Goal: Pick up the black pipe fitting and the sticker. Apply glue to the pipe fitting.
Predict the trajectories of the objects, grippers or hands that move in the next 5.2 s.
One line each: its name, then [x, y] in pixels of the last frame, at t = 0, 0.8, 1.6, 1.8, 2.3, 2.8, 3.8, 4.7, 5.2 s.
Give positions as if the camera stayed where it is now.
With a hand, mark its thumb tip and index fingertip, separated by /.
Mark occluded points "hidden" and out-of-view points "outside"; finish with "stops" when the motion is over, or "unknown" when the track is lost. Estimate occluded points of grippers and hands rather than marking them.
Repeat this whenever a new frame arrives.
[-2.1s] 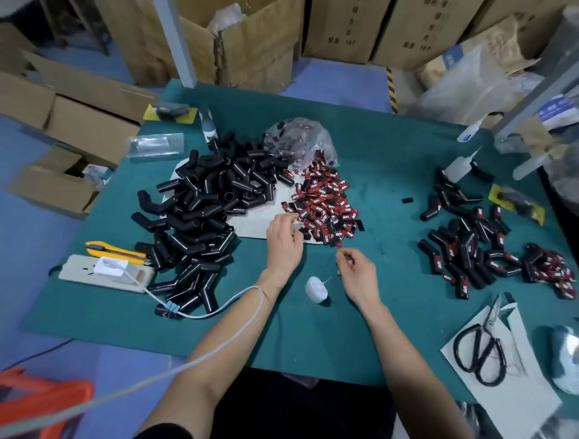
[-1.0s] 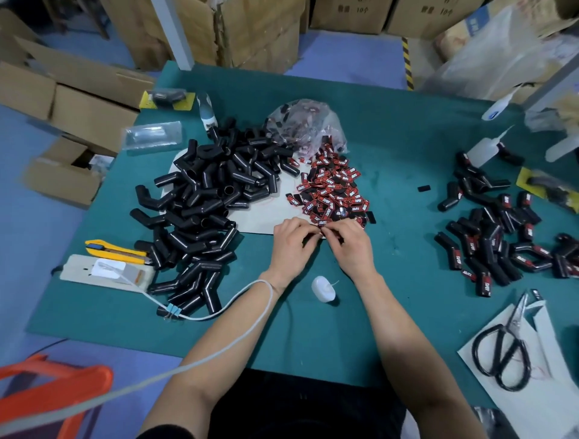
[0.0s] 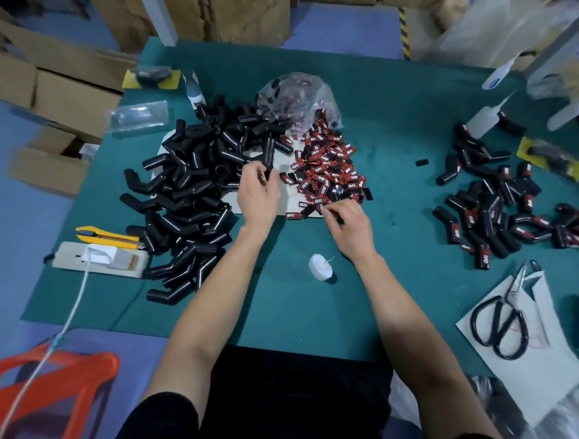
black angled pipe fitting: [268, 158] [295, 197] [298, 202] [298, 201] [298, 202] [303, 203] [307, 206] [307, 247] [311, 203]
white plastic glue bottle: [320, 267] [320, 267] [353, 208] [353, 208] [365, 202] [382, 203] [382, 207] [379, 246] [384, 203]
left hand: [270, 173]/[263, 172] [296, 205]/[295, 189] [301, 205]/[302, 189] [300, 207]/[298, 192] [300, 208]/[299, 194] [306, 209]/[303, 193] [311, 210]/[309, 192] [311, 254]/[311, 237] [311, 212]/[312, 194]
right hand: [325, 212]/[325, 210] [334, 274]/[311, 245] [340, 211]/[351, 195] [349, 212]/[352, 193] [357, 208]/[363, 197] [378, 201]/[377, 215] [381, 203]/[375, 204] [380, 241]/[371, 244] [384, 198]/[379, 203]

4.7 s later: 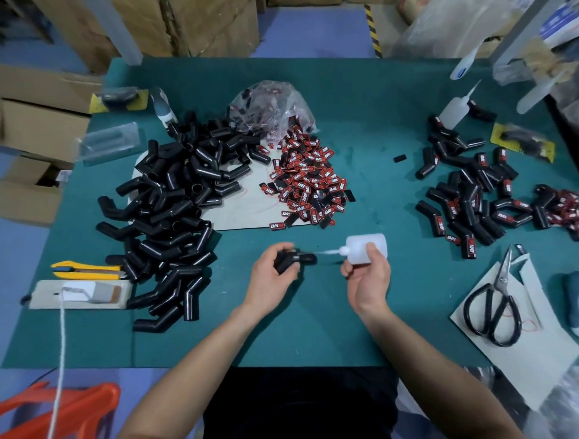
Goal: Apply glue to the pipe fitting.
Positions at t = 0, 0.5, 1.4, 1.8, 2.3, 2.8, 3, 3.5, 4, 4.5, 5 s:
black angled pipe fitting: [293, 259] [293, 213] stops
white plastic glue bottle: [365, 249] [366, 205] stops
left hand: [299, 265]/[296, 247] [294, 221]/[292, 204] [301, 221]/[298, 203] stops
right hand: [366, 244]/[357, 247] [365, 200]/[360, 205] [369, 198]/[367, 207] stops

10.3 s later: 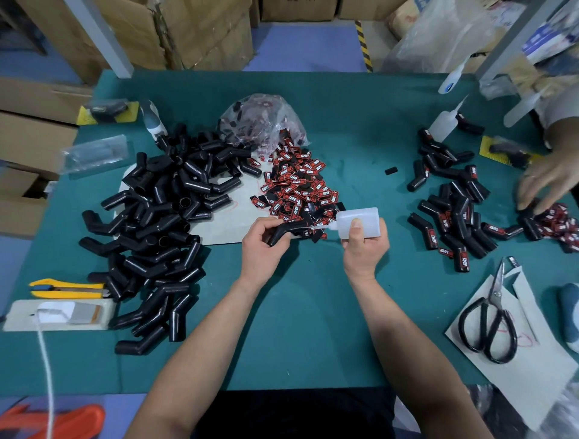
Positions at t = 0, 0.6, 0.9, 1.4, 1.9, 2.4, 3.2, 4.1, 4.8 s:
right hand: [355, 217]/[358, 226] [362, 217]/[366, 228] [364, 216]/[369, 227] [365, 215]/[368, 222] [366, 215]/[370, 227] stops

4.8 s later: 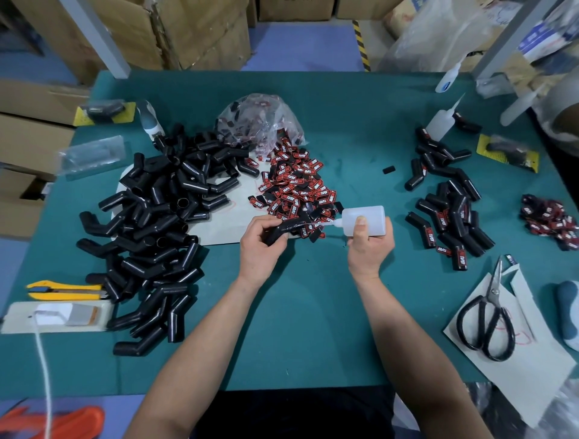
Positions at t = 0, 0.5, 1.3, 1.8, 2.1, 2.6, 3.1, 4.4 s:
white plastic glue bottle: [363, 221] [363, 221] [365, 221] [365, 221] [365, 222] [362, 223] [361, 223] [344, 217]
left hand: [285, 235]/[282, 221] [284, 235]/[281, 221] [286, 234]/[283, 219] [285, 233]/[282, 219] [285, 234]/[282, 220] [285, 235]/[280, 223] [286, 236]/[282, 224] [277, 228]/[270, 216]
right hand: [360, 216]/[365, 226] [359, 216]/[364, 227] [362, 215]/[367, 225] [363, 215]/[368, 227] [365, 215]/[369, 226] [361, 217]/[365, 228] [359, 217]/[363, 228] [335, 219]/[344, 212]

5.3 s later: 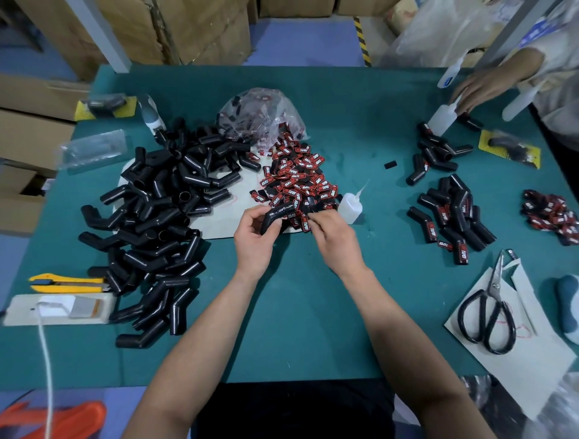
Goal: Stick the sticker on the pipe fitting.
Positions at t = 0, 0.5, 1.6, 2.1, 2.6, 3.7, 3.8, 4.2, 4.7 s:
black angled pipe fitting: [275, 215] [276, 216] [271, 216] [286, 228] [283, 230] [281, 232] [282, 232] [280, 230] [279, 228]
red and black sticker: hidden hidden hidden [314, 223] [302, 227] [300, 229] [300, 229] [301, 228] [299, 224]
left hand: [279, 220]/[271, 208] [279, 224]/[273, 211] [275, 220]/[270, 204] [289, 232]/[284, 219] [293, 235]/[289, 220] [293, 235]/[286, 221] [292, 236]/[286, 221] [293, 233]/[288, 219] [290, 229]/[284, 216]
right hand: [313, 222]/[312, 214] [305, 228]/[305, 226] [313, 234]/[307, 229] [317, 222]/[318, 217] [313, 229]/[309, 223] [309, 229]/[308, 223] [309, 229]/[308, 223] [312, 223]/[312, 217] [298, 227]/[301, 213]

